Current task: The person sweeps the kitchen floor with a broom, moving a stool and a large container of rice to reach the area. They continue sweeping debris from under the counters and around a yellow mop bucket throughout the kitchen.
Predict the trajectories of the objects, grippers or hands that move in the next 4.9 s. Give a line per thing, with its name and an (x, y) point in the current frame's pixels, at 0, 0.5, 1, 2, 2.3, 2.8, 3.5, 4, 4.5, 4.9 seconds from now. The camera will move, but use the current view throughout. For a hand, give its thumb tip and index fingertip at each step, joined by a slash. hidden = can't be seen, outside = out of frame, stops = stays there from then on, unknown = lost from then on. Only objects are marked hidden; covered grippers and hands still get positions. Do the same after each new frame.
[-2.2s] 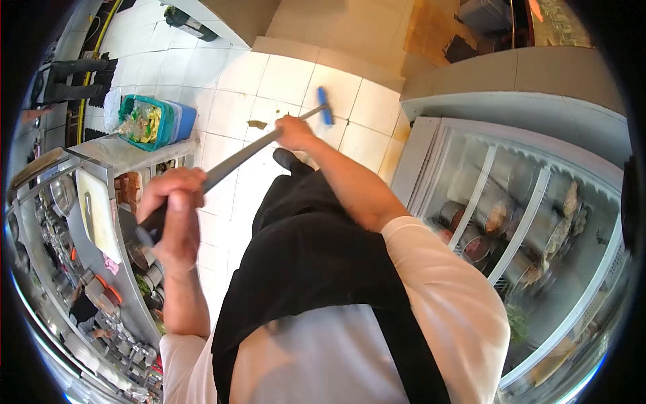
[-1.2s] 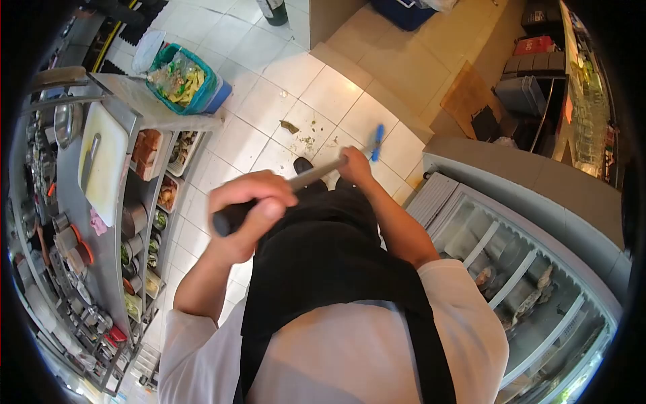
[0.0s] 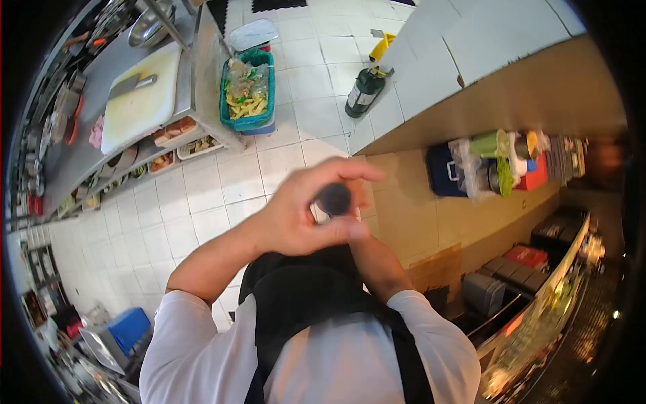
blue broom with grey handle: (331, 202) (338, 189) (296, 248) (325, 147) (325, 157) (323, 158) (226, 244) (216, 280) (217, 241) (195, 206)
left hand: (360, 230)/(373, 179) (337, 196)/(328, 182) (297, 244)/(295, 246) (358, 122)/(359, 114) (370, 130)/(370, 124) (344, 151)/(342, 144) (246, 228)/(244, 225) (235, 261)/(233, 259) (251, 214)/(250, 206) (217, 192)/(212, 189)
right hand: (310, 176)/(315, 180) (353, 187)/(356, 188) (314, 231)/(318, 231) (408, 79)/(420, 89) (502, 85)/(502, 99) (340, 131)/(360, 131) (208, 239)/(218, 240) (189, 268)/(191, 269) (158, 272)/(179, 260) (191, 203)/(200, 207)

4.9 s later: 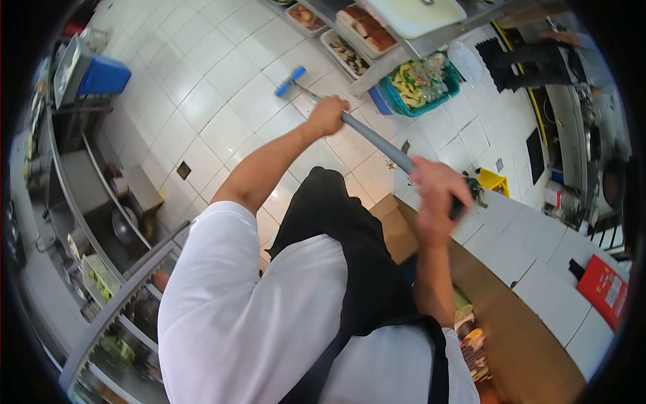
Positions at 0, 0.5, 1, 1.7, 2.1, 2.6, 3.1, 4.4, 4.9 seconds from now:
blue broom with grey handle: (349, 119) (429, 197) (445, 195) (481, 222) (487, 224) (494, 208) (513, 223) (540, 153) (546, 147)
left hand: (346, 118)/(346, 111) (415, 197)/(418, 195) (424, 187)/(427, 187) (461, 215)/(462, 214) (455, 213)/(455, 208) (469, 200)/(472, 200) (486, 217)/(487, 216) (517, 161)/(515, 161) (518, 153)/(517, 153)
right hand: (428, 178)/(425, 186) (497, 263)/(487, 267) (499, 256)/(490, 262) (522, 276)/(517, 281) (541, 288)/(538, 287) (562, 244)/(553, 251) (566, 278)/(562, 280) (585, 168)/(583, 175) (593, 173)/(589, 177)

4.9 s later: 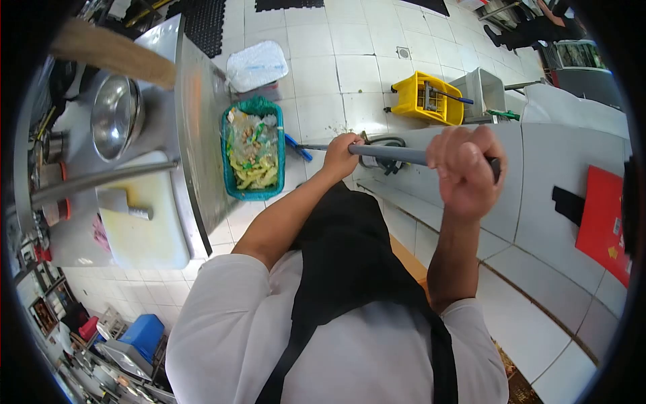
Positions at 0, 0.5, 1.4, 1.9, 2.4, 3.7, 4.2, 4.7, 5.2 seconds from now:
blue broom with grey handle: (359, 149) (429, 61) outside outside outside (459, 30) (462, 9) (384, 18) (359, 46)
left hand: (363, 144)/(363, 142) (405, 83)/(406, 80) outside outside unknown
right hand: (471, 154)/(466, 168) (520, 35)/(521, 50) outside outside outside/(410, 5) (418, 55)/(422, 62) (422, 38)/(413, 45) (390, 24)/(383, 31) (363, 38)/(358, 41)

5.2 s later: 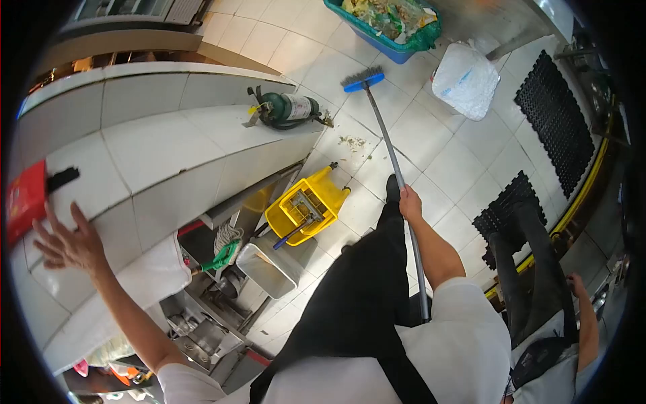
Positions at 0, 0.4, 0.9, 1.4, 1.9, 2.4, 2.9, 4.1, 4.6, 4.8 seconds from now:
blue broom with grey handle: (399, 177) (343, 113) (327, 95) (374, 124) (405, 137) (396, 153) (391, 150) (385, 177) (377, 212) (374, 226)
left hand: (73, 199)/(47, 199) (73, 194)/(60, 190) (71, 202)/(62, 200) (71, 203)/(62, 204) (72, 203)/(64, 203) (98, 199)/(68, 192) (93, 204)/(66, 197) (103, 199)/(86, 196) unknown
right hand: (403, 188)/(405, 183) (347, 122)/(348, 120) (335, 106)/(334, 98) (386, 137)/(384, 126) (421, 154)/(419, 144) (406, 164)/(404, 155) (399, 158)/(397, 151) (392, 192)/(395, 186) unknown

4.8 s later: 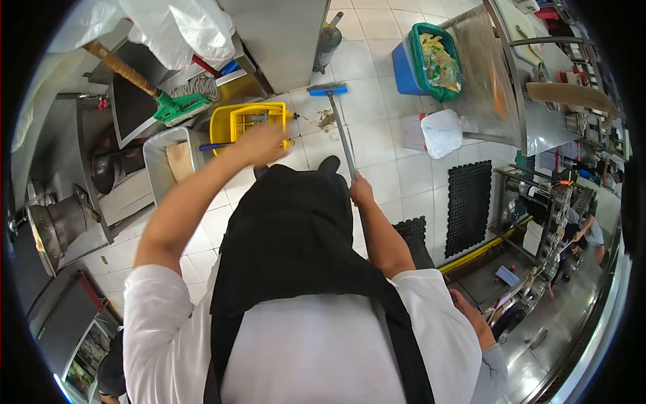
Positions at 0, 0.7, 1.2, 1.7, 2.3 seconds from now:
blue broom with grey handle: (351, 168) (370, 189) (390, 175) (383, 227) (390, 244)
left hand: (285, 153)/(283, 136) (208, 198)/(209, 198) (199, 206)/(201, 207) (260, 142)/(256, 135) unknown
right hand: (353, 180)/(354, 174) (366, 199)/(373, 189) (385, 185)/(384, 185) (379, 240)/(376, 239) (378, 252)/(379, 256)

